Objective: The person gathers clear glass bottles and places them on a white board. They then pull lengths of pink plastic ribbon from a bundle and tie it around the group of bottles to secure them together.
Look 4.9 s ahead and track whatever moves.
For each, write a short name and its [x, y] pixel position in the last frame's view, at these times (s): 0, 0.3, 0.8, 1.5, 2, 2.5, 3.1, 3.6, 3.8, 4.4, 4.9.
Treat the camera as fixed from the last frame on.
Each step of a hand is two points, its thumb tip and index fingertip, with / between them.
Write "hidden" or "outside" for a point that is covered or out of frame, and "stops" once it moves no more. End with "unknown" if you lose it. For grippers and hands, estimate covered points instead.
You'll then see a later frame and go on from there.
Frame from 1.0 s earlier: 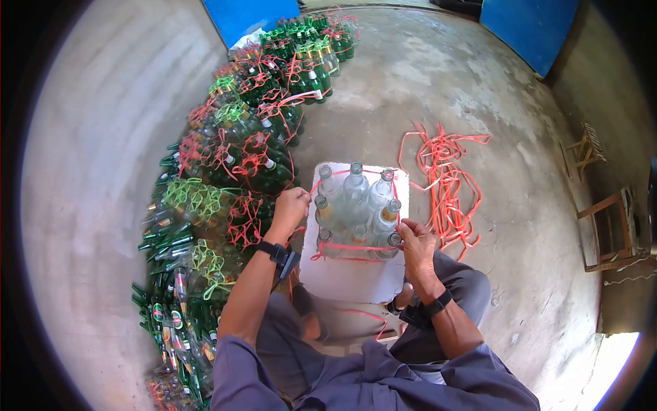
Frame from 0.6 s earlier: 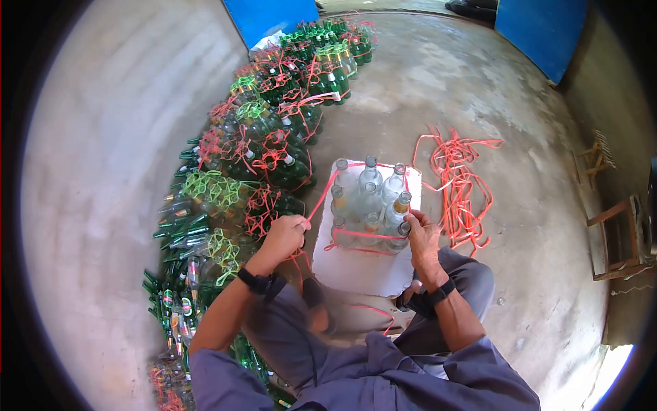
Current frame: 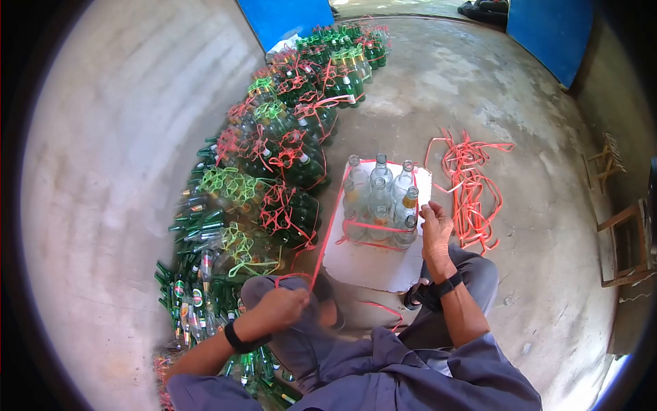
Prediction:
long pink plastic ribbon: [328, 232] [342, 247] [346, 246] [345, 238] [345, 224] [356, 230] [338, 222] [341, 218] [337, 217] [343, 218] [347, 219]
left hand: [305, 302]/[304, 301] [337, 327]/[336, 324] [333, 364]/[339, 347] [341, 260]/[344, 254] [341, 221]/[343, 223] [342, 224]/[345, 228] [340, 224]/[345, 229] [344, 227]/[351, 225] [344, 225]/[352, 221] [345, 229]/[352, 228] [348, 230]/[351, 232]
right hand: [426, 207]/[427, 204] [397, 226]/[399, 222] [349, 271]/[352, 275] [352, 274]/[353, 275] [353, 278]/[355, 278] [381, 295]/[385, 295] [353, 254]/[352, 239] [340, 217]/[344, 208] [335, 217]/[338, 210] [338, 192]/[355, 193] [337, 193]/[348, 199]

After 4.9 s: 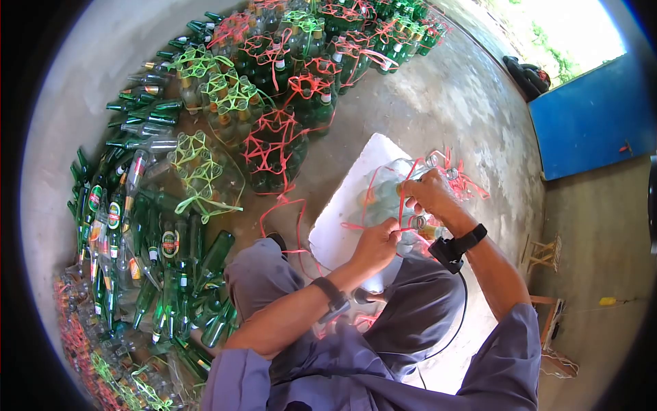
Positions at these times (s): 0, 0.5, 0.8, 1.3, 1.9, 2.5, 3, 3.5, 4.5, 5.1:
right hand: [407, 188]/[409, 198] [400, 174]/[399, 187] [399, 177]/[402, 192] [460, 196]/[469, 199] [453, 224]/[463, 227] [455, 214]/[469, 215] [442, 210]/[455, 210] [445, 215]/[458, 220] [439, 213]/[454, 217] [441, 218]/[452, 222]

